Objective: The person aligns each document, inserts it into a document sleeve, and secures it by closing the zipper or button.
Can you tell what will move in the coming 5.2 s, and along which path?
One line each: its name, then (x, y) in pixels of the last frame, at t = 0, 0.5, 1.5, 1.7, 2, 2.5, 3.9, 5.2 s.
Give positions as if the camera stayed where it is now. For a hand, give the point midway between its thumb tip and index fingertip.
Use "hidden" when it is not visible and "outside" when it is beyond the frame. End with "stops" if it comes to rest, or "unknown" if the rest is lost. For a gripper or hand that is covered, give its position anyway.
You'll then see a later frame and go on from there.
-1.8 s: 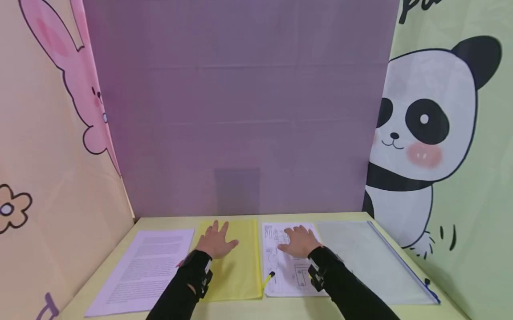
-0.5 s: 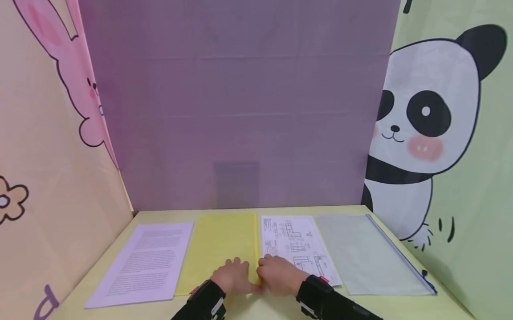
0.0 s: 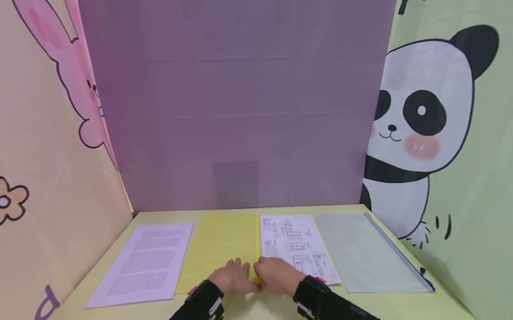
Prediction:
yellow zippered document sleeve: (224, 250) (221, 250) (224, 250) (224, 249) (227, 249) (244, 247) (252, 248) (253, 248)
left hand: (256, 279) (254, 278) (251, 274) (251, 270) (256, 266) (263, 289) (259, 289) (263, 290)
right hand: (260, 282) (264, 286) (247, 274) (246, 273) (248, 273) (264, 291) (265, 299) (265, 286)

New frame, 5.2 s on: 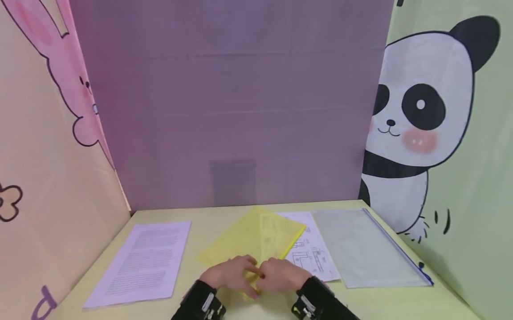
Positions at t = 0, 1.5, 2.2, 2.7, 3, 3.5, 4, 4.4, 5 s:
left hand: (263, 287) (257, 283) stops
right hand: (265, 283) (266, 280) (261, 283) (266, 277) (267, 277) (267, 278) (272, 273) stops

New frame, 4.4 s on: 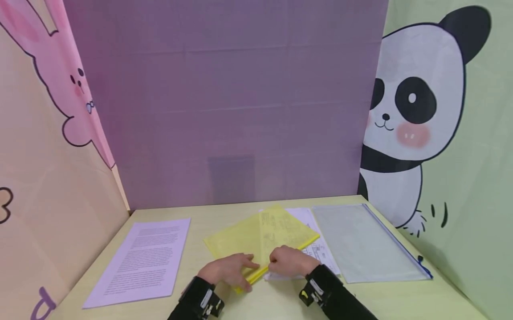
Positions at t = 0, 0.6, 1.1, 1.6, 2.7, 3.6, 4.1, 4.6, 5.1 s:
right hand: (272, 269) (272, 268) (273, 269) (275, 268) (277, 266) (280, 264) stops

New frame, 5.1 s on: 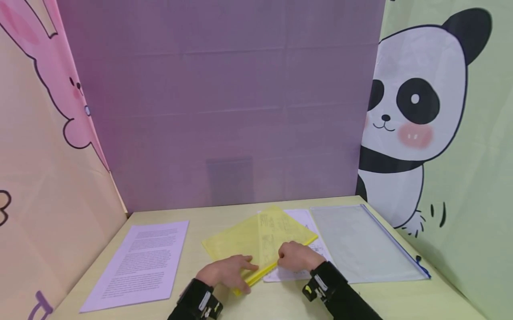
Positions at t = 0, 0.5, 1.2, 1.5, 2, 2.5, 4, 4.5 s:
right hand: (284, 264) (283, 263) (284, 264) (284, 264) (283, 264) (285, 261) (290, 259) (293, 257)

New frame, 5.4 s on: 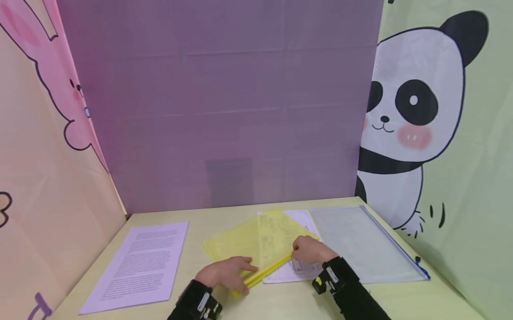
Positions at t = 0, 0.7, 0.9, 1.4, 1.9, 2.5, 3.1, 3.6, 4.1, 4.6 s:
right hand: (296, 256) (296, 255) (296, 255) (297, 253) (300, 251) (303, 250) (307, 249) (311, 248) (313, 247) (316, 246)

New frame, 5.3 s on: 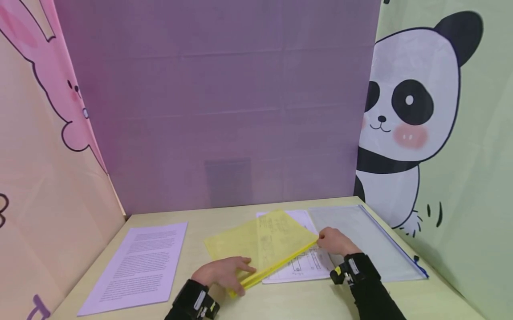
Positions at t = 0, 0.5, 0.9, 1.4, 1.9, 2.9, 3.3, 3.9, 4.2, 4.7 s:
yellow zippered document sleeve: (261, 245) (261, 246) (262, 246) (262, 246) (261, 246) (256, 247) (253, 247) (232, 247) (223, 247) (218, 248)
right hand: (320, 243) (322, 241) (326, 239) (327, 241) (317, 244) (282, 261) (278, 262) (261, 274) (282, 250) (322, 246)

